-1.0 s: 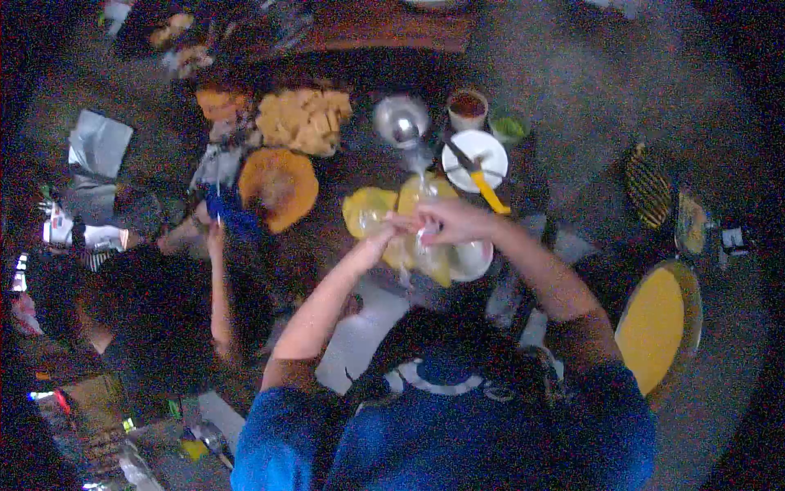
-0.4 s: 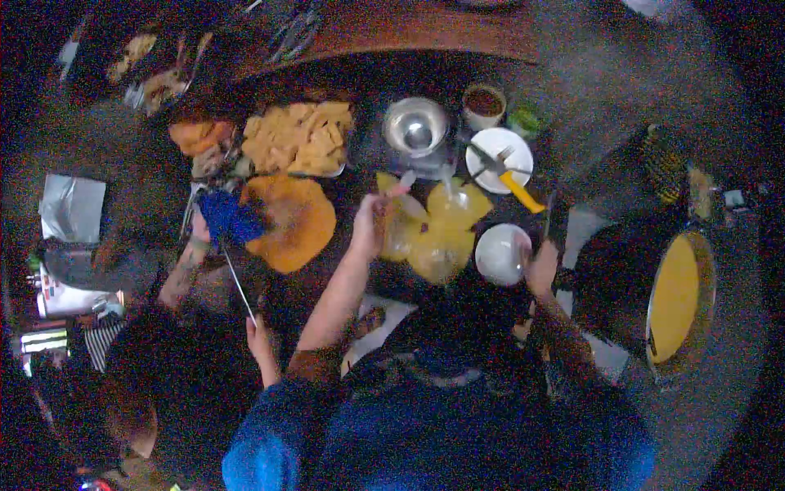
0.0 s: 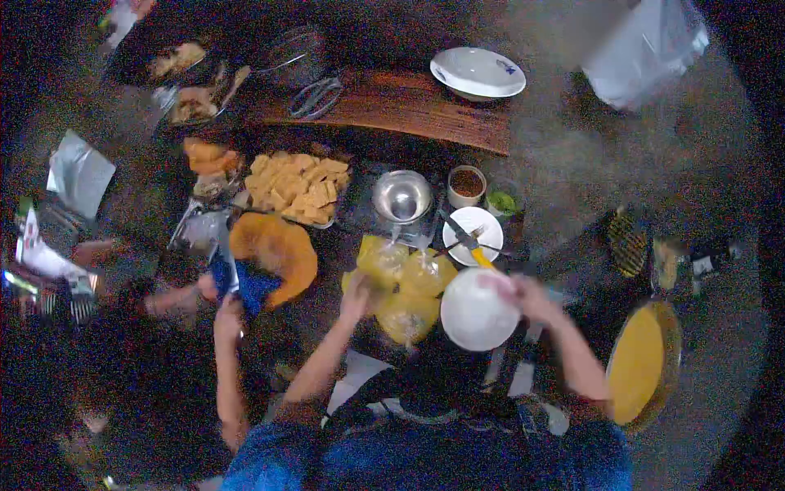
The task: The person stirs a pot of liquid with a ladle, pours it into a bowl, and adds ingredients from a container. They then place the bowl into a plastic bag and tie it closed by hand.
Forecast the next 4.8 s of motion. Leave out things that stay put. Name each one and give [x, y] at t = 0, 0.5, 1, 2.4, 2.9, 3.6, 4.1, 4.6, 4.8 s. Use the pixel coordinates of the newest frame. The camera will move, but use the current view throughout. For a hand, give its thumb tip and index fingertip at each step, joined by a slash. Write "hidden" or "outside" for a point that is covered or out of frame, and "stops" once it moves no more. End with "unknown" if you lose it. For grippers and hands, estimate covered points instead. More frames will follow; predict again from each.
white bowl with red floral print: [480, 309] [495, 75] hidden hidden hidden hidden [467, 70] stops
white bowl with red floral print: hidden hidden hidden hidden hidden hidden outside [458, 355] [465, 332]
left hand: [365, 287]/[362, 272] [345, 462]/[343, 460] outside outside unknown
right hand: [503, 297]/[500, 283] [538, 55]/[539, 48] outside unknown

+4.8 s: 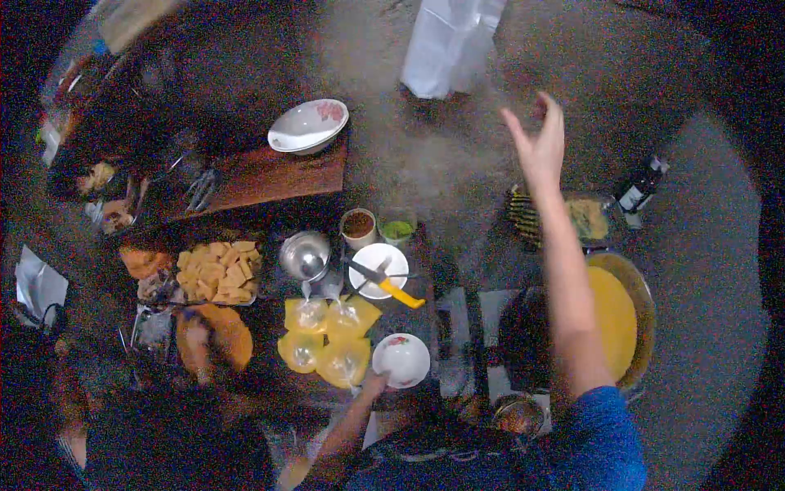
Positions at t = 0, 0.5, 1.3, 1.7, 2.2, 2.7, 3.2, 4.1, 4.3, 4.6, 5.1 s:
white bowl with red floral print: [401, 361] [404, 358] [404, 358] [404, 358] [404, 358] [404, 358] [451, 344] [454, 318] [434, 316] [416, 316] [415, 319]
empty clear plastic bag: hidden [442, 172] [376, 327] [364, 329] [388, 369] [373, 337] [413, 326] [457, 309] [434, 311] [409, 310] [400, 319]
left hand: [389, 372]/[387, 362] [417, 276]/[408, 263] [374, 335]/[361, 307] [365, 331]/[354, 305] [392, 348]/[390, 351] [349, 355]/[352, 336] [394, 349]/[393, 314] [453, 382]/[455, 369] [432, 357]/[426, 348] [401, 342]/[403, 338] [391, 327]/[391, 318]
right hand: [510, 114]/[536, 103] [437, 241]/[443, 238] [392, 313]/[392, 315] [379, 323]/[380, 324] [391, 352]/[393, 348] [429, 328]/[427, 318] [466, 362]/[468, 360] [469, 346]/[470, 337] [449, 341]/[450, 339] [422, 342]/[435, 327] [393, 321]/[407, 306]

